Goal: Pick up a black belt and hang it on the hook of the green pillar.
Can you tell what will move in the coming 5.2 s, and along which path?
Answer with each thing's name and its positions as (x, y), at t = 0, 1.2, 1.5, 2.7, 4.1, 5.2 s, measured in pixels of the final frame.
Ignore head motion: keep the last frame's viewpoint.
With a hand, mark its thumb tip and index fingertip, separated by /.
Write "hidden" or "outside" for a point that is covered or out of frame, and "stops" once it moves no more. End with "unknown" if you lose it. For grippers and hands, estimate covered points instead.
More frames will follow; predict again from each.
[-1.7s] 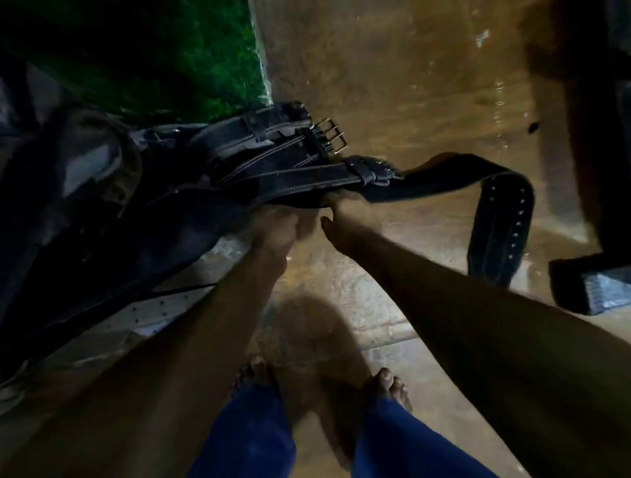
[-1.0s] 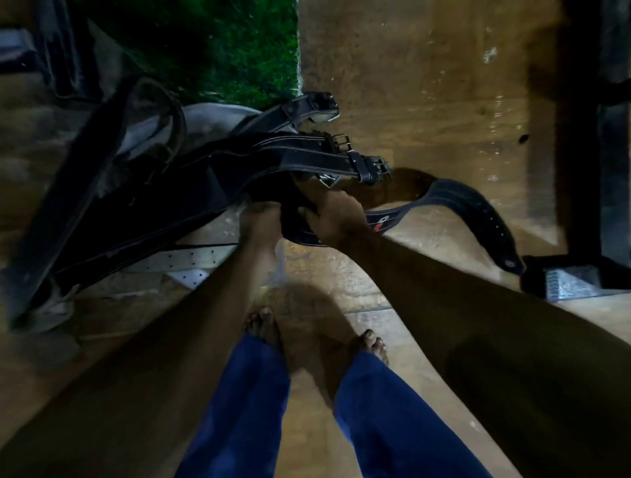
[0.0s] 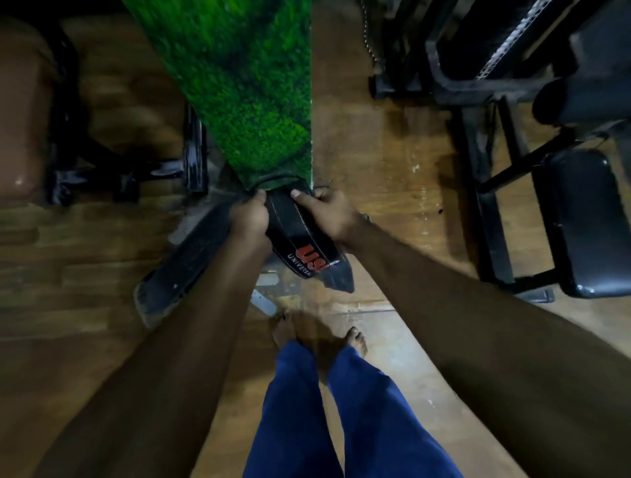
black belt with red USI logo: (304, 246) (69, 197) outside hidden hidden hidden
left hand: (265, 189)/(268, 196) outside unknown
right hand: (292, 192)/(303, 216) outside/(46, 15) unknown

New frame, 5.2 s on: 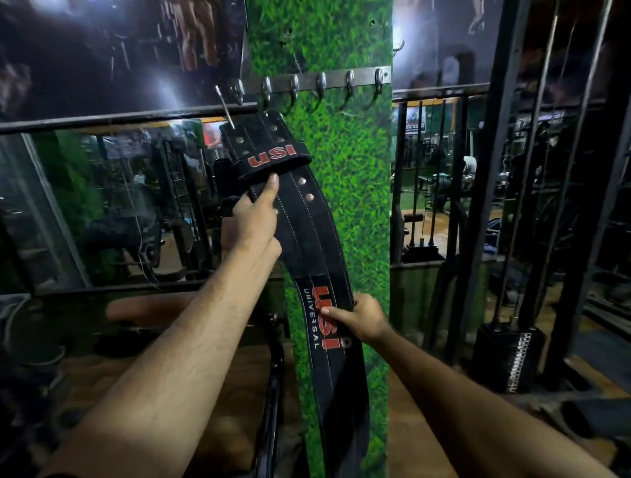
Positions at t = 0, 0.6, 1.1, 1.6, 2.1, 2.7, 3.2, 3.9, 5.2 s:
black belt with red USI logo: (323, 296) (305, 307) (297, 298) (272, 323) (273, 335) (357, 301) (383, 265) (389, 229) (381, 262)
left hand: (280, 174)/(280, 181) (269, 167)/(270, 173) (257, 178)/(257, 181) (243, 202)/(247, 205) (248, 220)/(267, 212) (332, 179)/(341, 184) (345, 132)/(357, 139) (366, 91)/(375, 108) (372, 251)/(375, 251)
right hand: (317, 314)/(326, 311) (292, 271)/(293, 257) (299, 332)/(306, 314) (281, 222)/(281, 214) (297, 234)/(301, 207) (361, 166)/(354, 177) (389, 130)/(385, 136) (400, 97)/(393, 116) (384, 250)/(382, 251)

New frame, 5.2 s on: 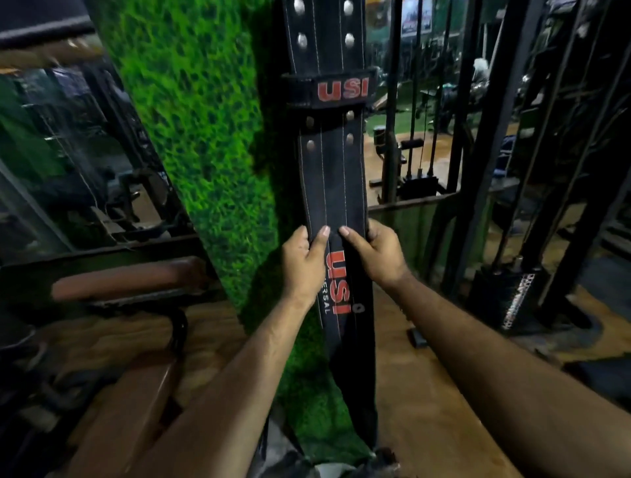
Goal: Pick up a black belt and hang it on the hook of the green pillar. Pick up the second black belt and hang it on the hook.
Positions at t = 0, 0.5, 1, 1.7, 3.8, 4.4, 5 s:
black belt with red USI logo: (338, 246) (334, 252) (338, 275) (341, 322) hidden hidden (349, 260)
black leather belt with white stitching: hidden hidden hidden hidden outside outside (290, 462)
left hand: (326, 230)/(329, 231) (331, 287)/(331, 287) (338, 339)/(330, 352) (338, 406)/(329, 420) (320, 476)/(323, 474) outside (277, 468)/(277, 452)
right hand: (342, 229)/(341, 229) (339, 281)/(350, 292) (351, 340)/(367, 355) (350, 402)/(361, 403) (325, 467)/(329, 475) outside outside

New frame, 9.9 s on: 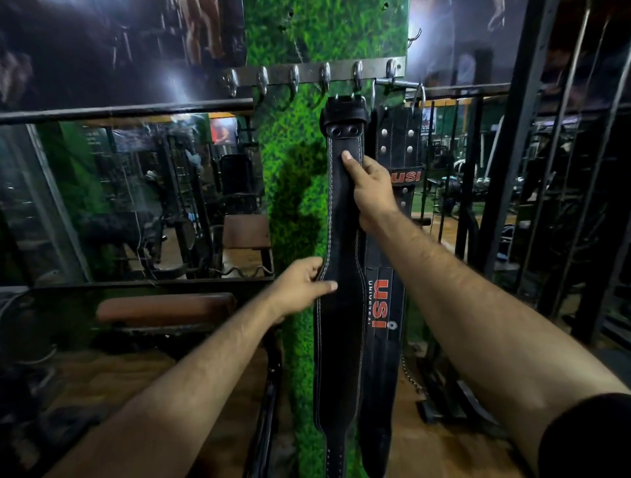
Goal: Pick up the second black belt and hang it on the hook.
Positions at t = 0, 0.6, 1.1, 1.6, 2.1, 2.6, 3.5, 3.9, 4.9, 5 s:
black leather belt with white stitching: (340, 330) (313, 336) (295, 330) (298, 331) (304, 361) (313, 366) (355, 333) (342, 334) (360, 289) (361, 288)
left hand: (336, 282)/(338, 271) (293, 187)/(295, 202) (283, 195)/(282, 210) (298, 199)/(299, 199) (296, 223)/(298, 214) (307, 222)/(306, 204) (325, 150)/(331, 156) (334, 143)/(342, 149) (343, 97)/(342, 106) (344, 101)/(344, 114)
right hand: (342, 159)/(337, 166) (300, 242)/(297, 243) (287, 302)/(317, 300) (288, 302)/(297, 297) (306, 267)/(313, 254) (318, 183)/(319, 186) (339, 168)/(358, 147) (359, 140)/(356, 156) (366, 94)/(370, 104) (368, 97)/(371, 109)

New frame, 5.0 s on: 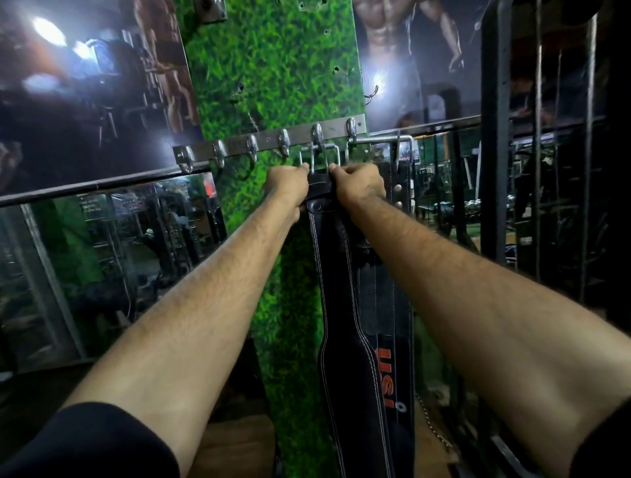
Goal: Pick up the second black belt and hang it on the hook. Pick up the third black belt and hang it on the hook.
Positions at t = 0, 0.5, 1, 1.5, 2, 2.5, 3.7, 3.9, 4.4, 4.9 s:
black leather belt with white stitching: (351, 375) (341, 386) (350, 379) (351, 381) (350, 377) (349, 401) outside stops
left hand: (307, 164)/(308, 177) (314, 201)/(319, 202) (329, 252)/(328, 255) (338, 343)/(338, 344) (354, 410)/(329, 420) outside outside outside outside outside
right hand: (330, 159)/(337, 169) (320, 206)/(327, 213) (333, 259)/(343, 271) (341, 343)/(354, 357) (356, 420)/(357, 416) outside outside outside outside outside

